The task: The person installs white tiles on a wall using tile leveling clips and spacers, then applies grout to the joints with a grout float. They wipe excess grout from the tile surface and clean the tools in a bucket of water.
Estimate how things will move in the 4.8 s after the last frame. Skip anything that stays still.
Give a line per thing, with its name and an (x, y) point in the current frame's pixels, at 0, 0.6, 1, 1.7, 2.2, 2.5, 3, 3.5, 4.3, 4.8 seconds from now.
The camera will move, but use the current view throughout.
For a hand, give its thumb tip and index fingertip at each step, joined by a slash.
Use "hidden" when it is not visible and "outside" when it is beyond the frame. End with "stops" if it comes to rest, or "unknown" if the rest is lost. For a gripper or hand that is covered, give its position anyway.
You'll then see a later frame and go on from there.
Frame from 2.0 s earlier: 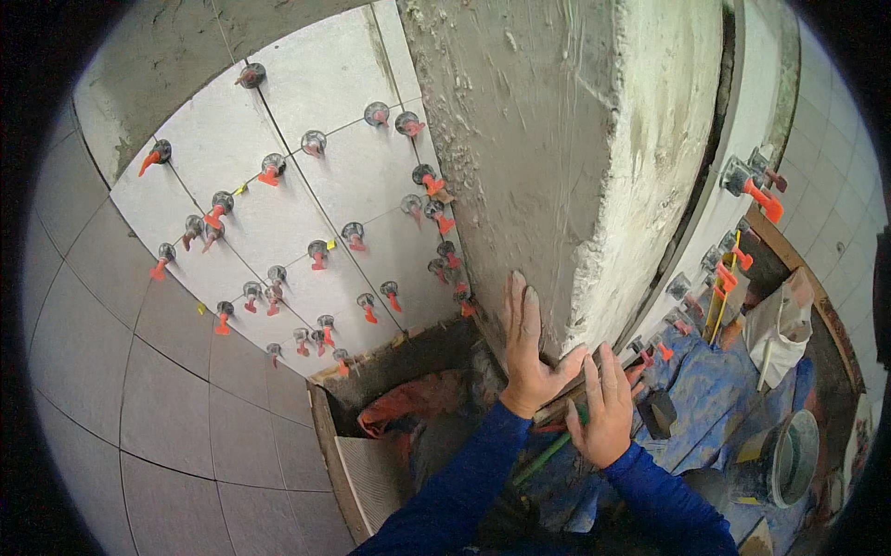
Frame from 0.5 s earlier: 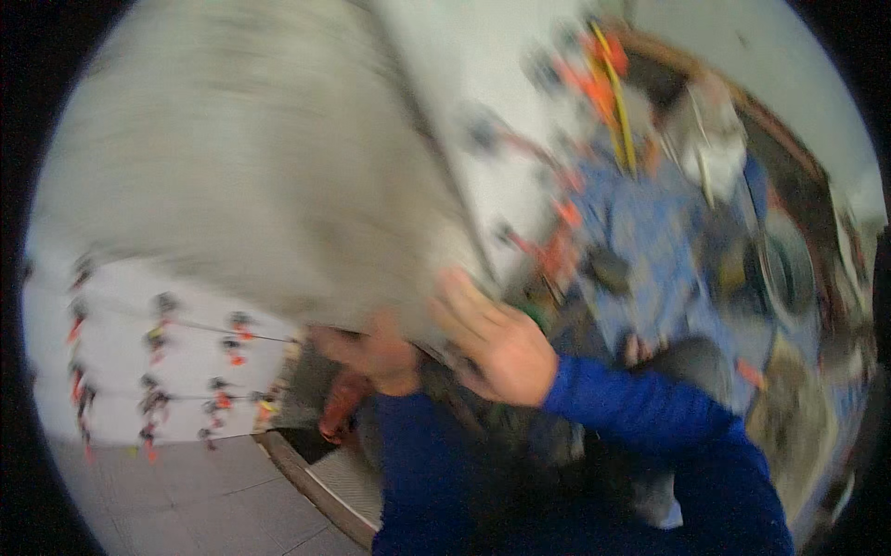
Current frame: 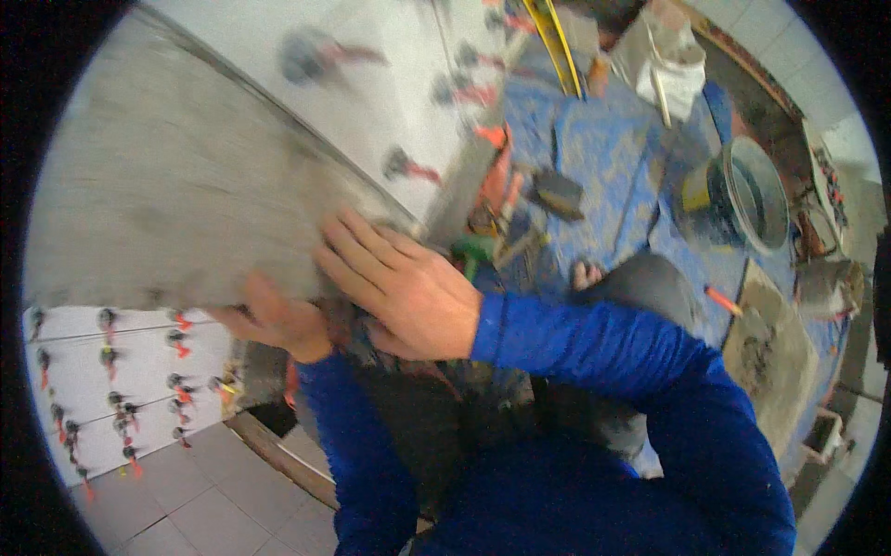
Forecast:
left hand: (239, 275)/(206, 263) (333, 237)/(219, 239) (336, 232)/(225, 239) (331, 243)/(227, 241) (304, 272)/(267, 258) (300, 255)/(219, 240) (320, 244)/(216, 244) (194, 357)/(169, 310) (468, 380)/(446, 348) (452, 380)/(430, 334)
right hand: (379, 325)/(321, 248) (406, 289)/(354, 226) (410, 289)/(362, 226) (414, 297)/(355, 230) (375, 324)/(324, 248) (392, 316)/(326, 239) (414, 287)/(363, 226) (416, 421)/(387, 396) outside (314, 518)/(309, 522)

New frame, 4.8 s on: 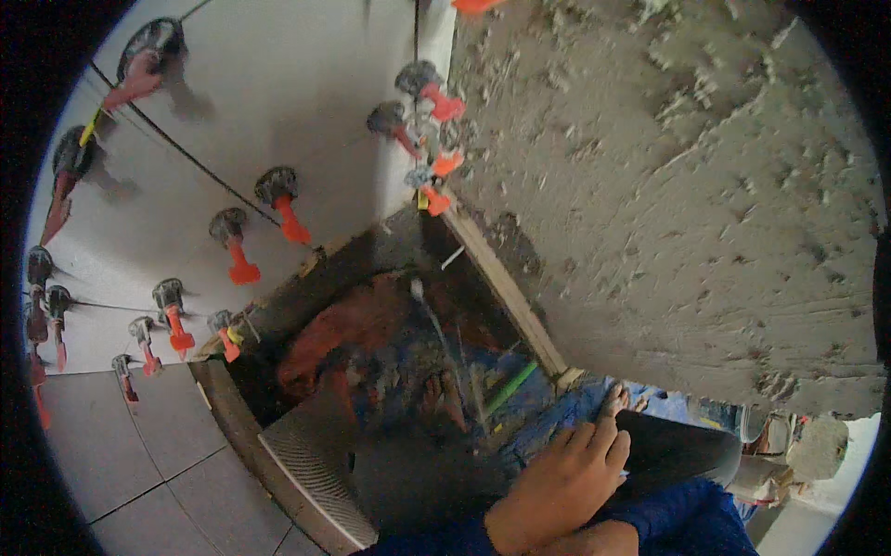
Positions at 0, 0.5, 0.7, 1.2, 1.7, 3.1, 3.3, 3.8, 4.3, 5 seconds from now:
left hand: (621, 477)/(623, 432) (603, 465)/(598, 439) (595, 447)/(590, 412) (620, 434)/(619, 400) (602, 415)/(597, 384) (607, 428)/(618, 390) (587, 406)/(595, 378) (565, 401)/(576, 380) (564, 403)/(567, 389) (543, 413)/(540, 409)

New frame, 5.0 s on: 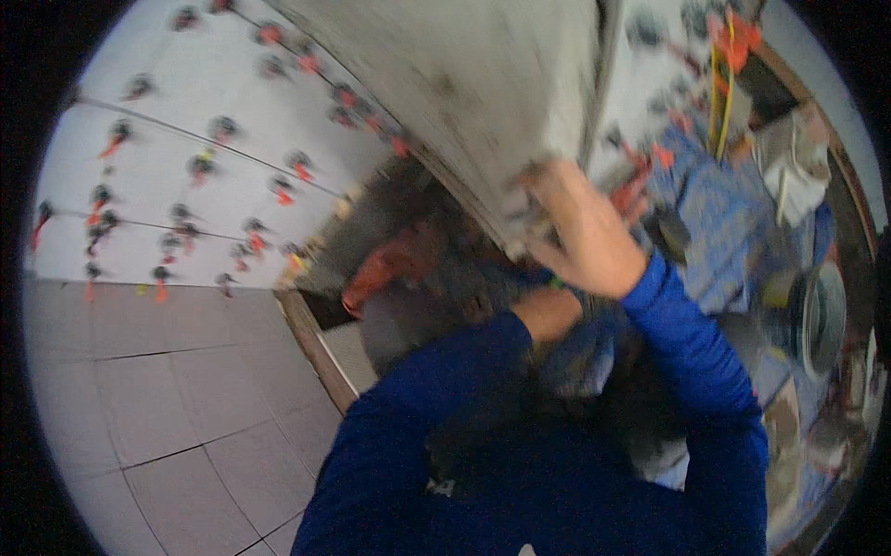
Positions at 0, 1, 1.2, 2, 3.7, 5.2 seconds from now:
left hand: (560, 318)/(560, 317) (508, 299)/(501, 293) (511, 304)/(503, 295) (213, 157)/(221, 153) (169, 3)/(163, 10) unknown
right hand: (535, 240)/(523, 188) (684, 282)/(682, 242) (698, 273)/(699, 233) (675, 203)/(670, 168) (670, 193)/(670, 165) (668, 196)/(668, 166)

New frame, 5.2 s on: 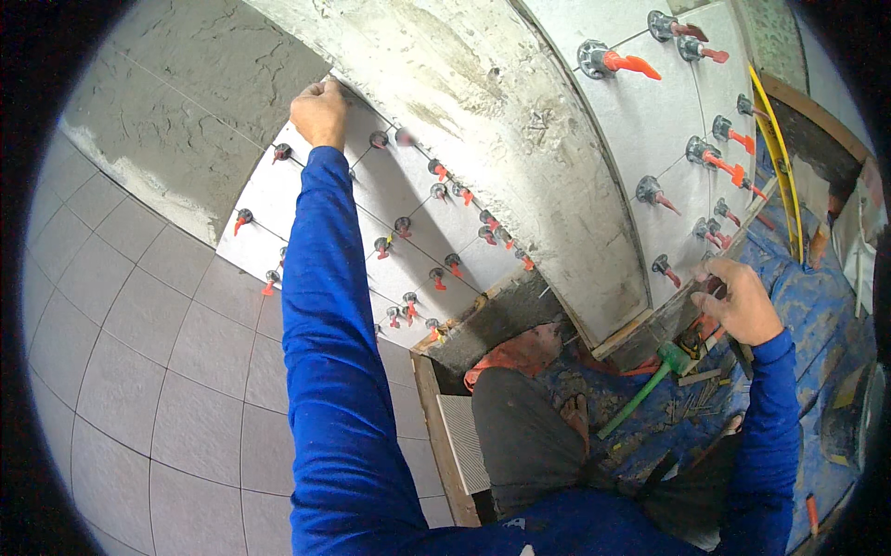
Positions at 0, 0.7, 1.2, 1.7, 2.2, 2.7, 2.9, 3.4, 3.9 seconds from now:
small yellow tile wedge spacer: hidden hidden hidden hidden hidden hidden (494, 324) (349, 118) hidden
left hand: (332, 83)/(328, 87) (361, 107)/(355, 109) (331, 76)/(326, 81) (361, 95)/(357, 99) (519, 315)/(521, 318) (594, 397)/(593, 398) (493, 331)/(492, 327) (349, 120)/(346, 116) (323, 77)/(318, 77)

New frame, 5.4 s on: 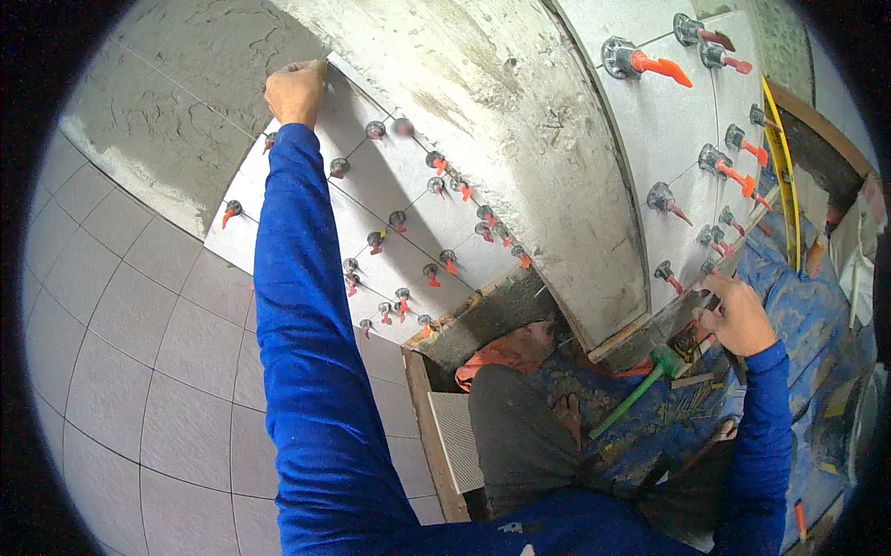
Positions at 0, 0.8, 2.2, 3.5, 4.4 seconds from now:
left hand: (318, 67)/(310, 71) (319, 66)/(312, 72) (383, 102)/(365, 103) (332, 75)/(318, 71) (338, 67)/(323, 53)

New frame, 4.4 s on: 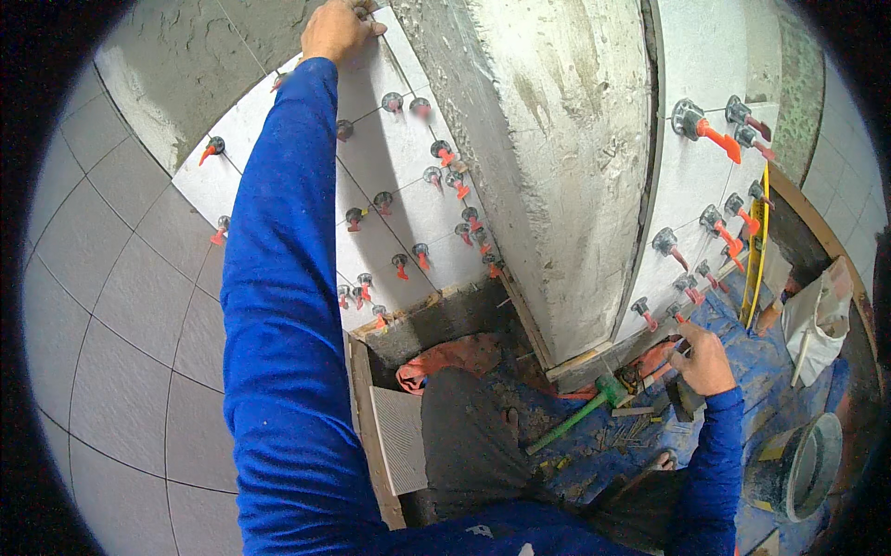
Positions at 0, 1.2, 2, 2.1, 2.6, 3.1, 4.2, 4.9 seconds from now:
left hand: (373, 27)/(364, 9) (418, 77)/(368, 9) (386, 30)/(369, 12) (382, 23)/(369, 13) (376, 18)/(367, 14) (376, 18)/(368, 13) (364, 20)/(367, 13) (370, 30)/(368, 16)

